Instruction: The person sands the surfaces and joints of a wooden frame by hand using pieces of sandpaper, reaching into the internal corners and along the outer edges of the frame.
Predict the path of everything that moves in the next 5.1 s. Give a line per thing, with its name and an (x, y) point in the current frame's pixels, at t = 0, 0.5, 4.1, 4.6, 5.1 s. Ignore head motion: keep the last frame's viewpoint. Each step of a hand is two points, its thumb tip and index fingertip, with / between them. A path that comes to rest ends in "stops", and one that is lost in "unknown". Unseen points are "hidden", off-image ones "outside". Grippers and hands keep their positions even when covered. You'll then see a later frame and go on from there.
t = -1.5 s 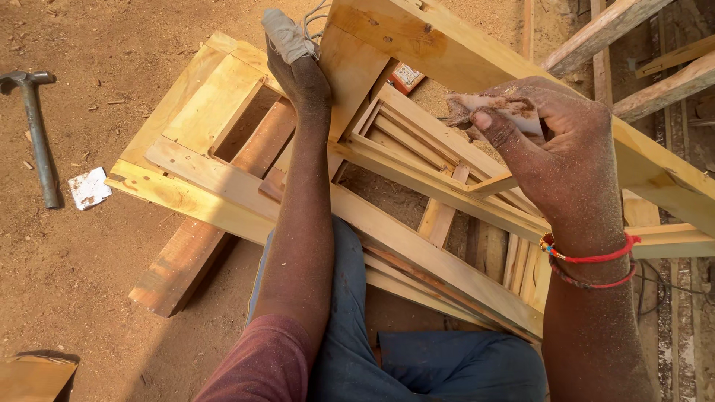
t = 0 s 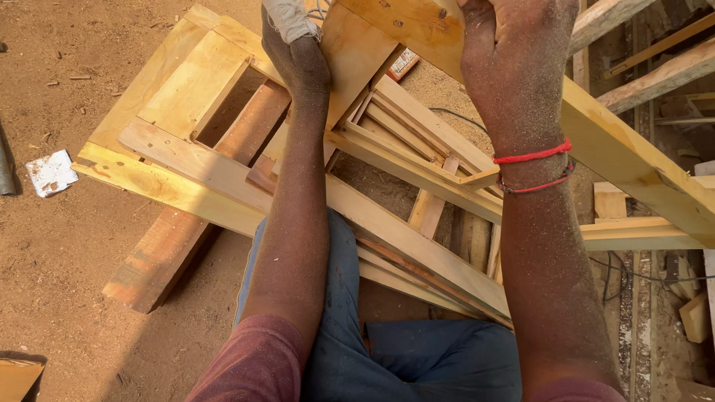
light wooden frame with crossbar: (483, 173) (510, 168) (498, 170) (490, 178) (498, 175)
small white sheet with brown smears: hidden (558, 21) (465, 65) (605, 100) (698, 122)
left hand: (284, 12)/(297, 3) (292, 15)/outside (269, 32)/(280, 36) (268, 39)/(276, 33) (258, 35)/(272, 33)
right hand: (480, 5)/(479, 3) (548, 23)/(560, 1) (479, 63)/(444, 59) unknown

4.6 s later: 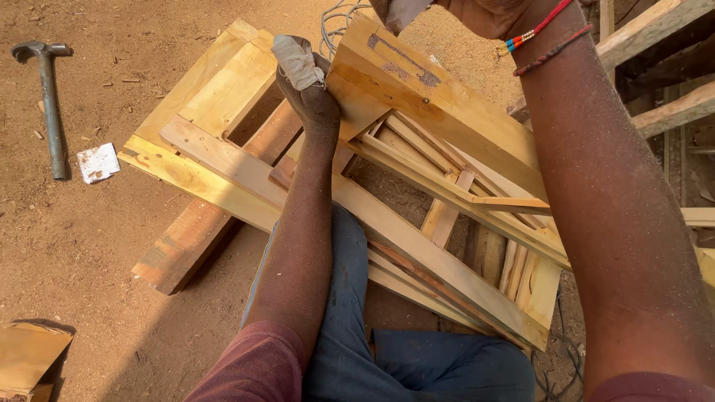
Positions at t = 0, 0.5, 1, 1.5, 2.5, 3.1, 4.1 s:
light wooden frame with crossbar: (503, 201) (511, 199) (503, 203) (501, 208) (464, 205) (458, 195) (459, 229)
small white sheet with brown smears: (616, 134) (713, 162) (698, 190) (694, 254) (507, 273) (504, 253) outside
left hand: (303, 59)/(311, 54) (295, 55)/(307, 54) (207, 55)/(248, 41) (178, 40)/(235, 10) (206, 60)/(241, 62) (377, 149)/(371, 139) (393, 179)/(390, 171)

